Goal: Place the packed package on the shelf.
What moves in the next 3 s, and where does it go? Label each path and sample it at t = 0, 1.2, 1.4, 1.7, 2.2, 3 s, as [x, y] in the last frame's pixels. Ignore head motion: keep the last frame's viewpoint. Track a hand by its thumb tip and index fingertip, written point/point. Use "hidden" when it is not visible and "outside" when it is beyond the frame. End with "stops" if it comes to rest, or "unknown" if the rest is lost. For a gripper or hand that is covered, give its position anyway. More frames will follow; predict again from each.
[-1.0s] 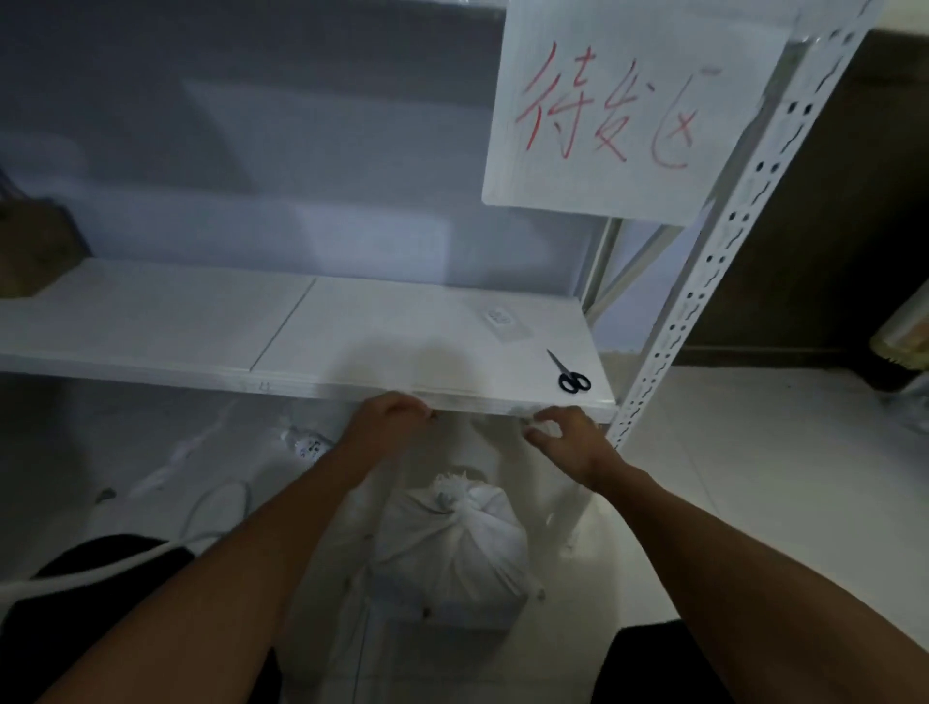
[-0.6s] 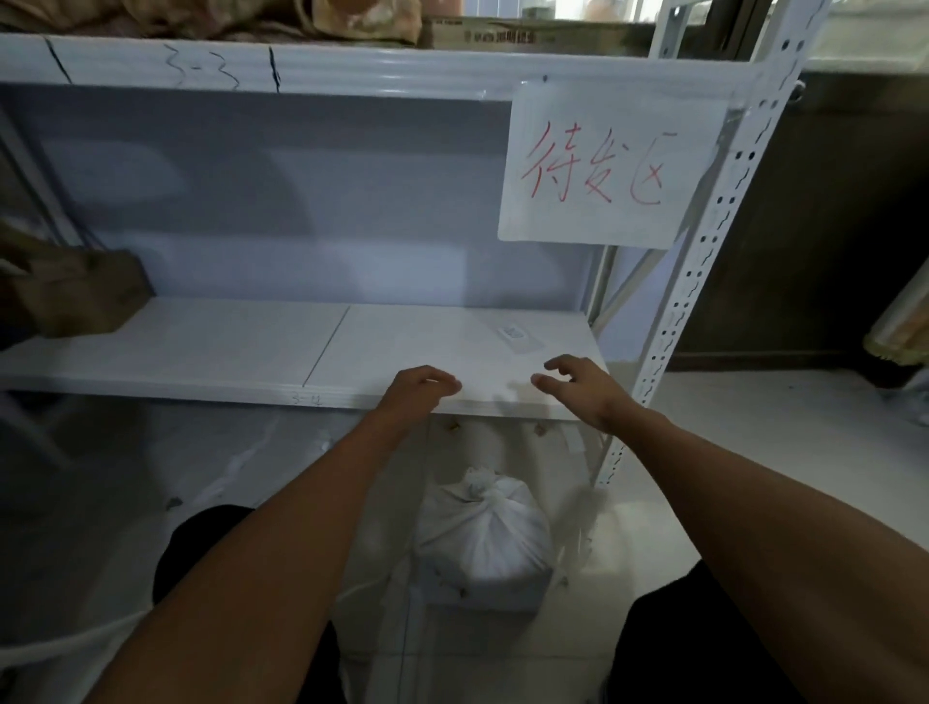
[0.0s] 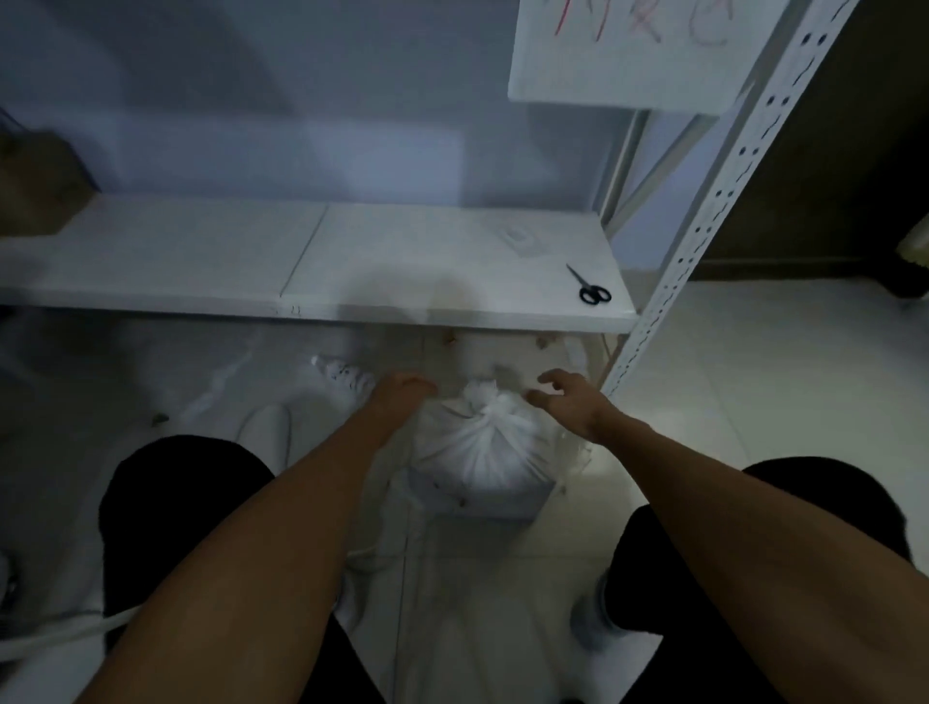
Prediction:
white tied sack package with shipping label: [483, 453] [526, 354] [545, 300] [547, 257] [522, 288] [525, 175]
left hand: [436, 388]/[438, 387] [453, 272]/[444, 304] [444, 198]/[440, 236] [424, 127]/[434, 164] [434, 208]/[428, 245] [483, 132]/[482, 144]
right hand: [522, 391]/[537, 382] [629, 283]/[595, 295] [687, 180]/[629, 214] [709, 90]/[639, 145] [623, 189]/[598, 220] [587, 117]/[577, 124]

